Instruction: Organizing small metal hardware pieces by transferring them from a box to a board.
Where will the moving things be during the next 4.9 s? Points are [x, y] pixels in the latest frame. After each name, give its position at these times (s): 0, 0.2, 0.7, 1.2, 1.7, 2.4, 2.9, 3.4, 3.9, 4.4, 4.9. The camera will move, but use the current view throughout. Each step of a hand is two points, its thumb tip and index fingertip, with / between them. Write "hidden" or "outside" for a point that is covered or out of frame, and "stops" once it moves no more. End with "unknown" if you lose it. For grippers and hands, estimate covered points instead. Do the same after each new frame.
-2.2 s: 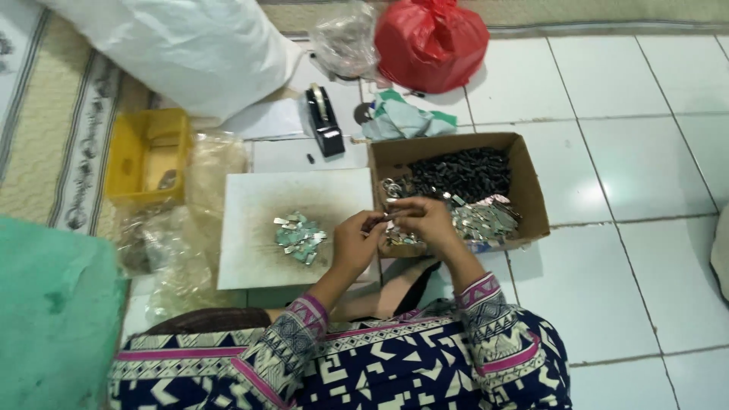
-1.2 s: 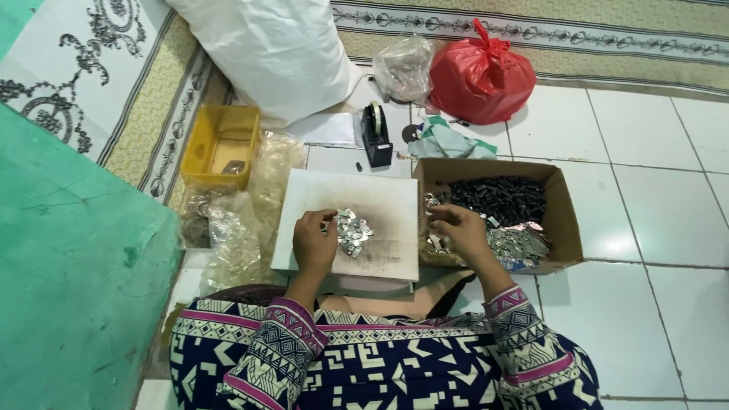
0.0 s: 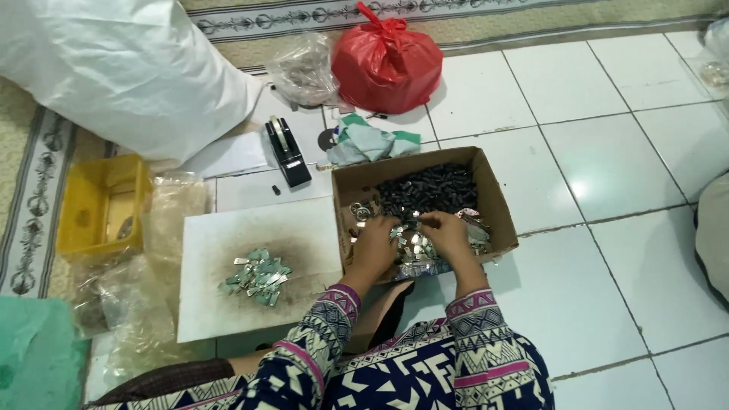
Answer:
left hand: [393, 240]/[394, 221] [382, 247]/[383, 233] [385, 241]/[386, 237] [395, 253]/[388, 238] [398, 256]/[393, 256] [405, 251]/[397, 256] [400, 233]/[399, 231] [400, 233]/[398, 230] [400, 238]/[399, 230] [387, 232]/[387, 228] [387, 233]/[388, 228]
right hand: [423, 231]/[422, 219] [420, 247]/[420, 241] [403, 244]/[398, 222] [400, 262]/[405, 243] [403, 257]/[410, 255] [409, 258]/[411, 253] [409, 236]/[409, 230] [407, 228]/[406, 224] [406, 233]/[404, 222] [415, 238]/[411, 224] [406, 247]/[404, 237]

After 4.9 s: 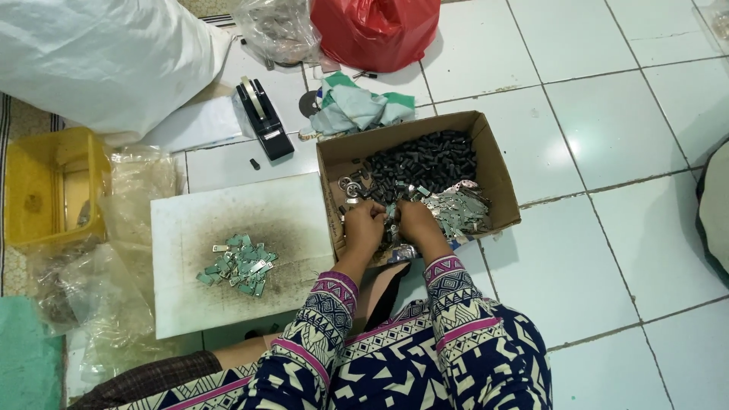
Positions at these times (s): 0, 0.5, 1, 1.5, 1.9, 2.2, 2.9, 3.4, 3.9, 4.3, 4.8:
bunch of small metal plates: [392, 213] [389, 216] [385, 227] [277, 273] [244, 269] hidden hidden hidden hidden hidden hidden
left hand: [383, 217]/[383, 211] [383, 215]/[383, 209] [370, 234]/[365, 224] [267, 288]/[262, 274] [201, 284]/[196, 264] [204, 284]/[199, 266] [388, 244]/[394, 235] [386, 230]/[390, 222] [398, 239]/[394, 228] [383, 222]/[378, 208] [390, 234]/[390, 218]
right hand: [402, 230]/[400, 218] [398, 230]/[396, 219] [397, 225]/[403, 209] [284, 276]/[289, 257] [265, 269]/[257, 252] [326, 254]/[318, 236] [431, 231]/[425, 222] [426, 224]/[412, 211] [422, 230]/[409, 213] [417, 236]/[410, 223] [407, 246]/[403, 224]

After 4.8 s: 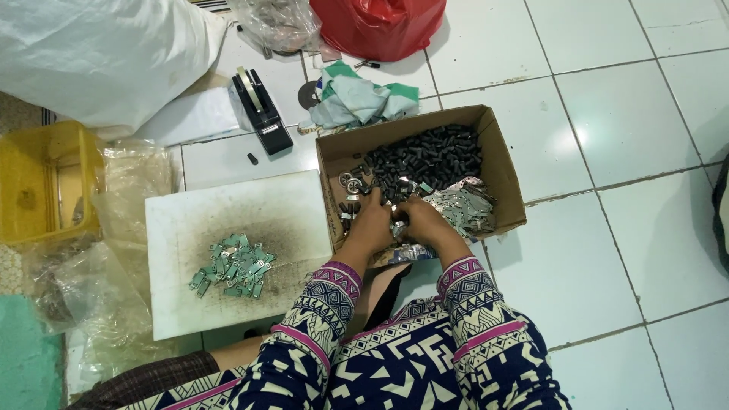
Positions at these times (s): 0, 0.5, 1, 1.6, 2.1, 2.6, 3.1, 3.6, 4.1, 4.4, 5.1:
bunch of small metal plates: [395, 218] [398, 223] [399, 224] [399, 222] [404, 207] [402, 205] [361, 224] [225, 265] hidden hidden hidden
left hand: [384, 230]/[385, 213] [385, 236]/[391, 222] [385, 230]/[387, 222] [387, 227]/[386, 232] [398, 207]/[399, 201] [395, 196]/[394, 194] [356, 230]/[353, 214] [202, 270]/[204, 249] [264, 257]/[267, 240] [368, 248]/[375, 239] [383, 214]/[385, 208]
right hand: [401, 242]/[399, 219] [401, 243]/[400, 226] [403, 241]/[402, 230] [402, 237]/[398, 225] [408, 207]/[407, 195] [412, 198]/[410, 190] [377, 220]/[374, 206] [244, 270]/[237, 249] [387, 228]/[384, 209] [430, 219]/[426, 205] [409, 222]/[400, 202]

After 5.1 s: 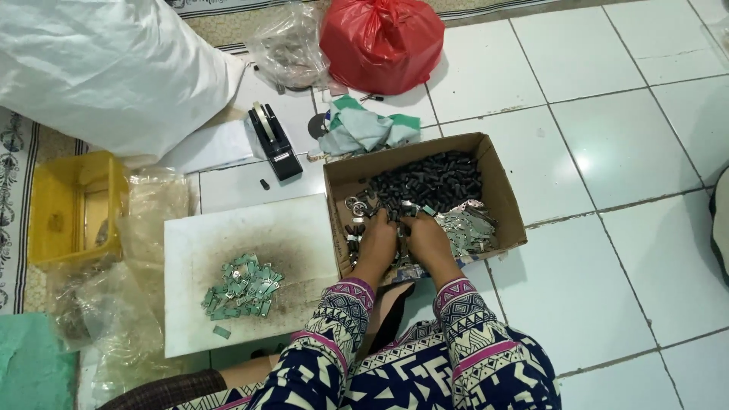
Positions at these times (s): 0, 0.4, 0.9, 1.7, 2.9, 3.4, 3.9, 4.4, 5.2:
bunch of small metal plates: [402, 230] [402, 230] [402, 231] [399, 229] [285, 279] [249, 289] hidden hidden hidden
left hand: [386, 233]/[387, 228] [383, 234]/[384, 231] [386, 231]/[387, 222] [387, 231]/[391, 228] [276, 270]/[273, 261] [217, 279]/[216, 266] [375, 257]/[380, 248] [402, 266]/[404, 248] [399, 252]/[403, 242]
right hand: [410, 241]/[402, 222] [409, 239]/[404, 223] [407, 239]/[405, 229] [401, 237]/[403, 232] [291, 282]/[292, 267] [297, 272]/[284, 247] [433, 250]/[429, 244] [436, 264]/[429, 260] [427, 257]/[421, 244]

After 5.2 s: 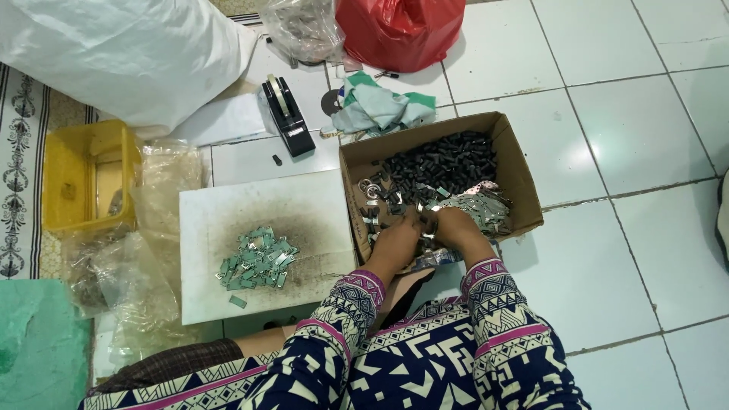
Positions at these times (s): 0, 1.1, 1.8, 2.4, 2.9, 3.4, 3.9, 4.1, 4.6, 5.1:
bunch of small metal plates: hidden hidden hidden hidden hidden [421, 229] [421, 228] [421, 229] [422, 226] [424, 214]
left hand: [410, 238]/[414, 228] [408, 237]/[413, 228] [404, 232]/[409, 221] [404, 225]/[406, 222] [412, 225]/[413, 217] [405, 234]/[410, 222] [407, 236]/[411, 226] [406, 235]/[410, 224] [410, 235]/[413, 229] [417, 215]/[418, 213]
right hand: [438, 244]/[432, 230] [441, 231]/[431, 216] [451, 216]/[452, 212] [423, 226]/[419, 222] [481, 197]/[487, 181] [428, 248]/[426, 226] [429, 243]/[428, 230] [425, 246]/[426, 229] [426, 247]/[428, 236] [430, 218]/[429, 210]

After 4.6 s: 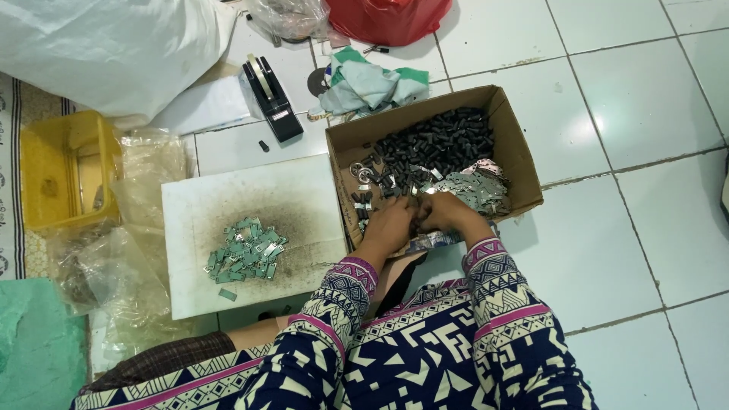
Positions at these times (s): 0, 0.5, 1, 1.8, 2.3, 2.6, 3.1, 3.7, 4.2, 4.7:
bunch of small metal plates: [418, 211] [420, 198] [420, 193] [414, 189] [415, 189] [416, 187] [410, 193] [291, 236] [248, 245] hidden
left hand: [405, 221]/[409, 214] [412, 200]/[413, 198] [412, 191]/[412, 189] [407, 187]/[406, 184] [408, 187]/[407, 184] [408, 185]/[410, 181] [397, 192]/[405, 185] [281, 243]/[278, 227] [209, 247]/[210, 226] [298, 240]/[301, 229]
right hand: [423, 232]/[425, 220] [426, 202]/[425, 193] [430, 192]/[425, 184] [420, 188]/[415, 175] [421, 185]/[416, 172] [422, 180]/[418, 169] [415, 187]/[414, 174] [300, 234]/[304, 213] [270, 238]/[257, 217] [439, 201]/[430, 188]

